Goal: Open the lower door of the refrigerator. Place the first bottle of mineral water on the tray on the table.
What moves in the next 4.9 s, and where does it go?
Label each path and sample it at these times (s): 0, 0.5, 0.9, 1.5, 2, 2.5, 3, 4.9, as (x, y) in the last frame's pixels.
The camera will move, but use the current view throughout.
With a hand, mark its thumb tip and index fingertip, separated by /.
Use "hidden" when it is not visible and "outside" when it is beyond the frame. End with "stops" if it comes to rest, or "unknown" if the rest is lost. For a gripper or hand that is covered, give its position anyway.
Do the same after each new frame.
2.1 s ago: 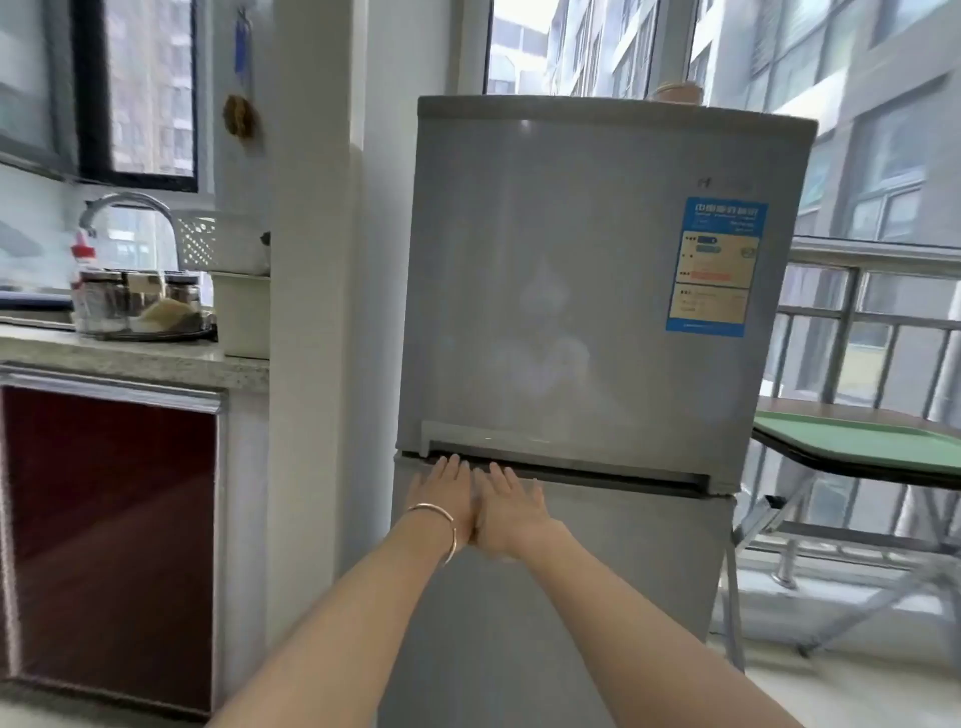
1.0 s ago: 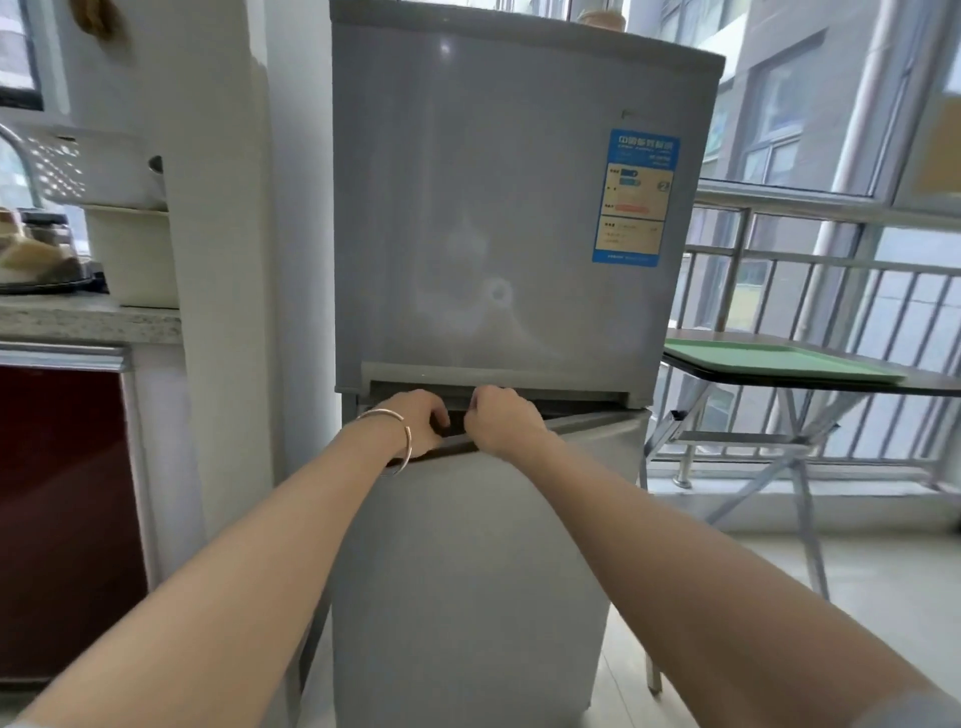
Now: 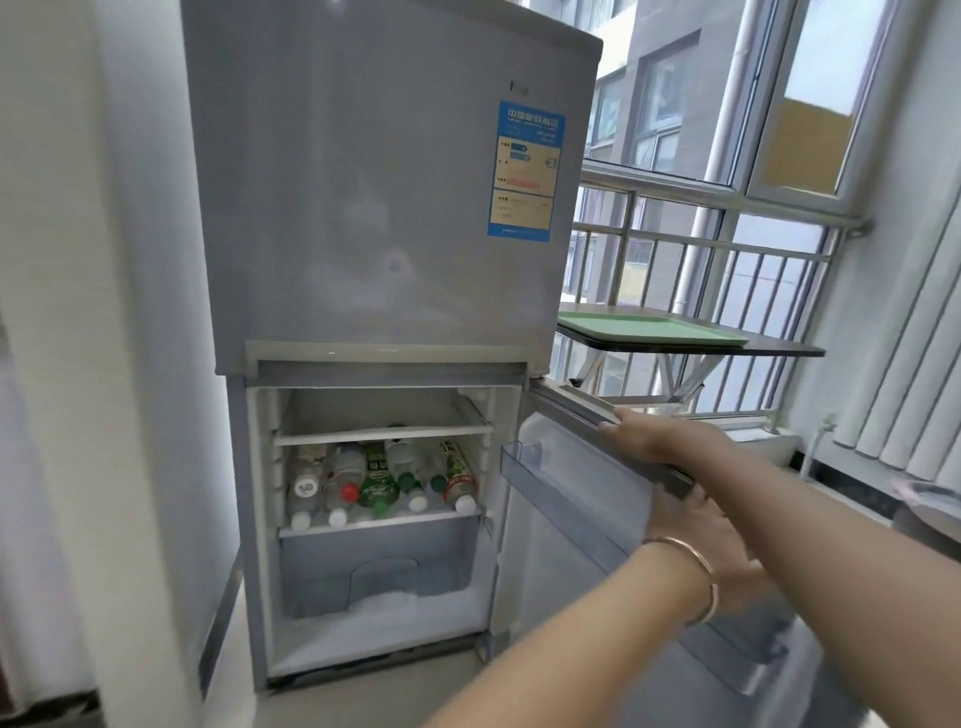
grey lower refrigerator door: (623, 593) (631, 562) stops
unlabelled clear bottle with green cap: (431, 470) (431, 470) (431, 470) (431, 470) (429, 470) (436, 463) (467, 432) (579, 272)
right hand: (600, 427)/(615, 419) (522, 393)/(523, 383) (450, 448)/(443, 448) (425, 490)/(430, 485) (432, 483)/(447, 456) (456, 456)/(445, 436) (479, 375)/(479, 355) (593, 289)/(597, 288)

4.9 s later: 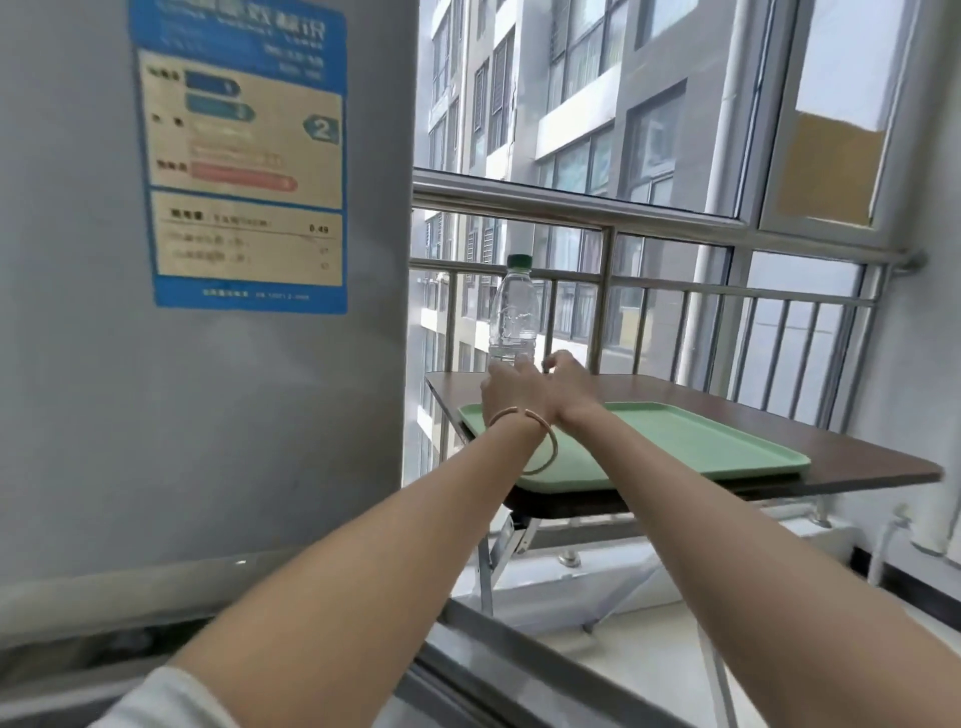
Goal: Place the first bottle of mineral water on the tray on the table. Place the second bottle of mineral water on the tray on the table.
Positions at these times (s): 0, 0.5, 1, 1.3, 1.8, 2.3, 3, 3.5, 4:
green-labelled water bottle with green cap: (195, 686) (195, 686) (195, 686) (192, 702) (206, 711) outside (464, 503) (607, 315) (562, 344)
left hand: (519, 362)/(512, 373) (357, 509)/(382, 525) outside outside outside outside/(165, 703) (494, 530)/(465, 498) (584, 367)/(584, 364) (556, 378)/(556, 394)
right hand: (528, 374)/(538, 371) (432, 550)/(411, 582) outside outside/(244, 676) outside/(250, 718) (150, 705)/(141, 620) (485, 703)/(448, 606) (563, 401)/(589, 374) (575, 378)/(560, 393)

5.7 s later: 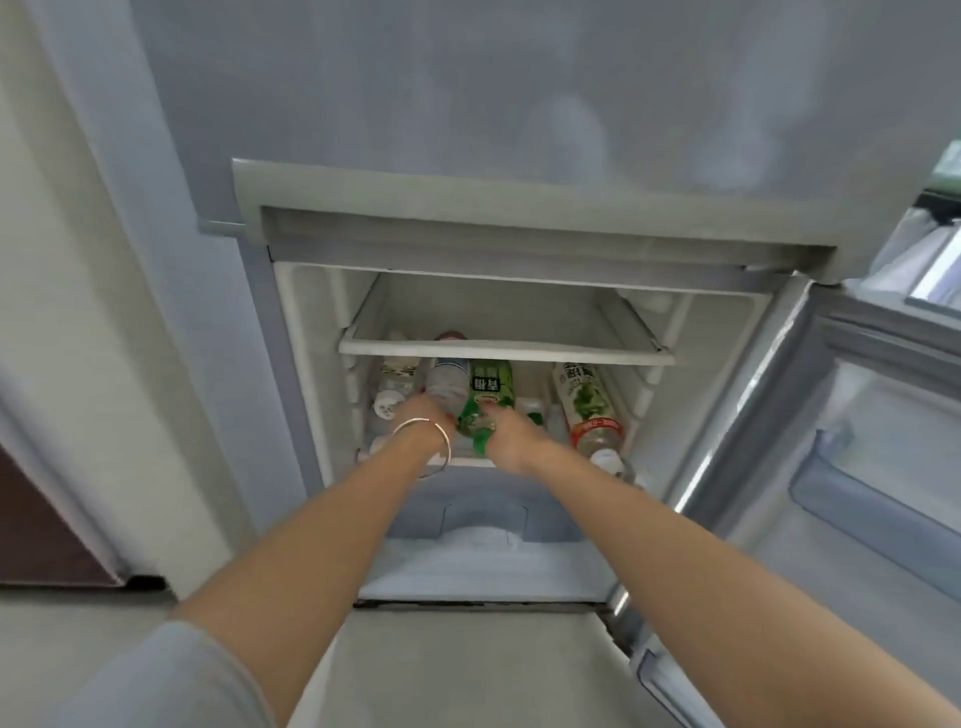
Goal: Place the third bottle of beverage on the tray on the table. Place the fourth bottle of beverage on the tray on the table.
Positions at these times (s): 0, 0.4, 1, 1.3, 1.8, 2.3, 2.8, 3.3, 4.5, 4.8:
red-labelled water bottle with red cap: (447, 380) (460, 402) (493, 456) (648, 453) outside outside outside outside stops
small white-capped bottle with cartoon label: (395, 384) (395, 384) (395, 384) (395, 384) (395, 384) hidden hidden hidden (400, 386) (411, 399)
right hand: (492, 446)/(479, 414) (489, 451)/(489, 403) (527, 499)/(514, 392) (630, 558)/(630, 442) outside outside outside outside/(941, 164) (495, 455)/(480, 454) (501, 457)/(489, 441)

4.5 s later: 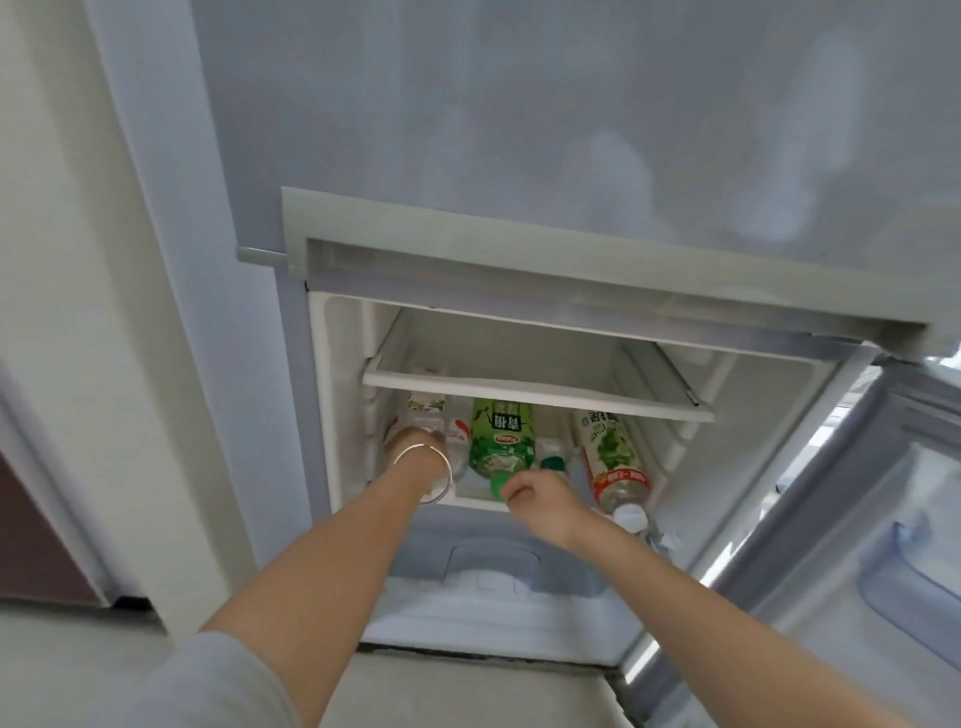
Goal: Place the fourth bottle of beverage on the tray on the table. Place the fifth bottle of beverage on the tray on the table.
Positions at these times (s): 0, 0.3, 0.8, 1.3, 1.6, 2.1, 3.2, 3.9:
small white-capped bottle with cartoon label: (420, 420) (436, 441) (689, 504) outside outside outside outside outside
left hand: (438, 445)/(423, 449) (440, 433)/(440, 447) (734, 349)/(625, 382) outside outside outside outside (575, 517)/(578, 521)
right hand: (516, 503)/(500, 500) (525, 510)/(512, 490) (642, 537)/(667, 442) outside outside outside outside (609, 516)/(621, 504)

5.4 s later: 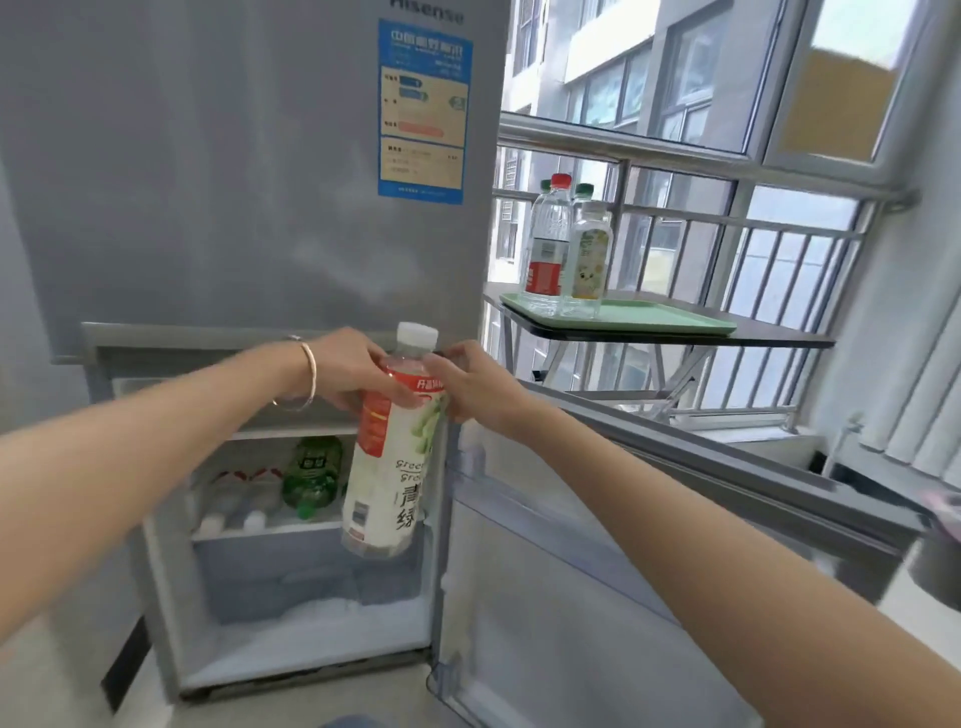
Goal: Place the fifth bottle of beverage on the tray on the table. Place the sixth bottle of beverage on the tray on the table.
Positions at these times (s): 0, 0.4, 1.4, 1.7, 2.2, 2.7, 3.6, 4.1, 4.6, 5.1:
large green grape tea bottle with red and cream label: (393, 447) (546, 255) (567, 241) stops
slim white-capped bottle with green neck band: (351, 491) (351, 491) (351, 491) (351, 491) (351, 491) (346, 488) (350, 469) (408, 408) (595, 246) (618, 250)
left hand: (420, 407)/(409, 392) (590, 189)/(556, 198) (561, 267)/(548, 264) (518, 289)/(524, 302) (342, 443)/(355, 460) (322, 499)/(330, 504) (361, 487)/(359, 465) (410, 381)/(418, 369) (602, 212)/(585, 195) (610, 278)/(609, 306)
right hand: (418, 358)/(434, 364) (521, 350)/(549, 302) (539, 290)/(568, 272) (541, 289)/(534, 292) (371, 448)/(366, 458) (344, 507)/(363, 500) (343, 464)/(352, 441) (402, 351)/(429, 302) (563, 294)/(603, 270) (602, 297)/(625, 284)

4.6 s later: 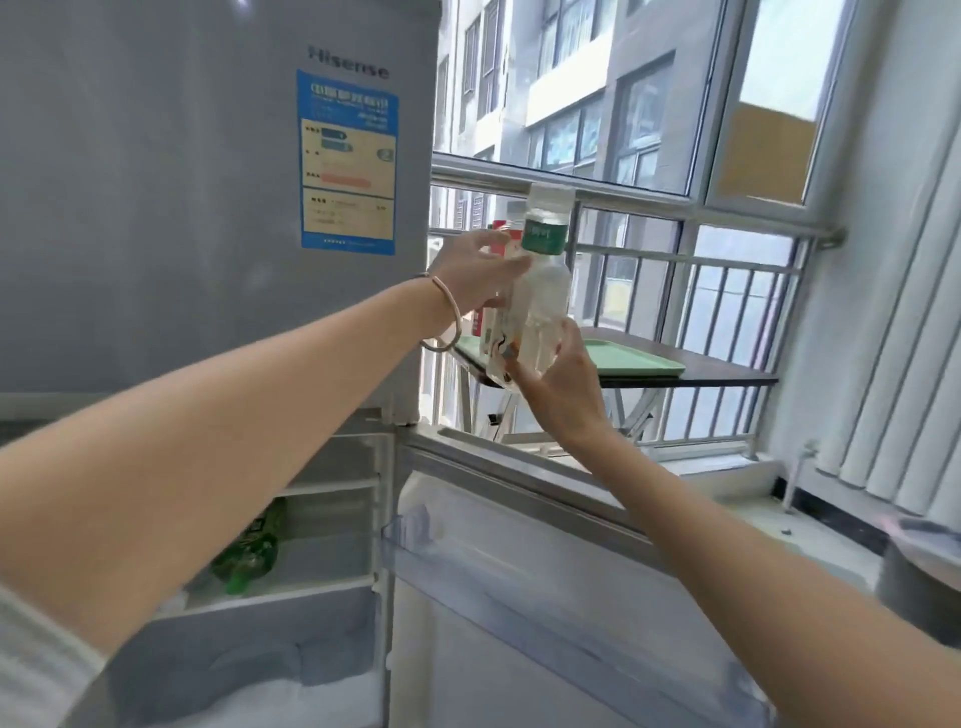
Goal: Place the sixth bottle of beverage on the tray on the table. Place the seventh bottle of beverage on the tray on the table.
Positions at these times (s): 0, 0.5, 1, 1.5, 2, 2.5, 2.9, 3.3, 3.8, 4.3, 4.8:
slim white-capped bottle with green neck band: (532, 297) (562, 295) (555, 298) stops
large green plum tea bottle: (251, 548) (251, 548) (251, 548) (251, 548) (243, 539) (252, 541) (258, 541) (256, 551) (521, 363) (638, 294) (620, 308)
left hand: (533, 265)/(518, 246) (556, 324)/(558, 351) (521, 338)/(533, 349) (297, 497)/(309, 499) (232, 577)/(234, 581) (246, 577)/(251, 573) (232, 532)/(226, 540) (298, 434)/(260, 451) (556, 254)/(526, 238) (623, 312)/(600, 312) (625, 348)/(581, 312)
right hand: (500, 348)/(543, 321) (550, 341)/(574, 328) (540, 331)/(540, 323) (311, 477)/(299, 490) (259, 591)/(259, 575) (289, 596)/(281, 590) (278, 584)/(284, 547) (222, 606)/(285, 516) (502, 402)/(546, 360) (655, 295)/(643, 304) (640, 316)/(632, 309)

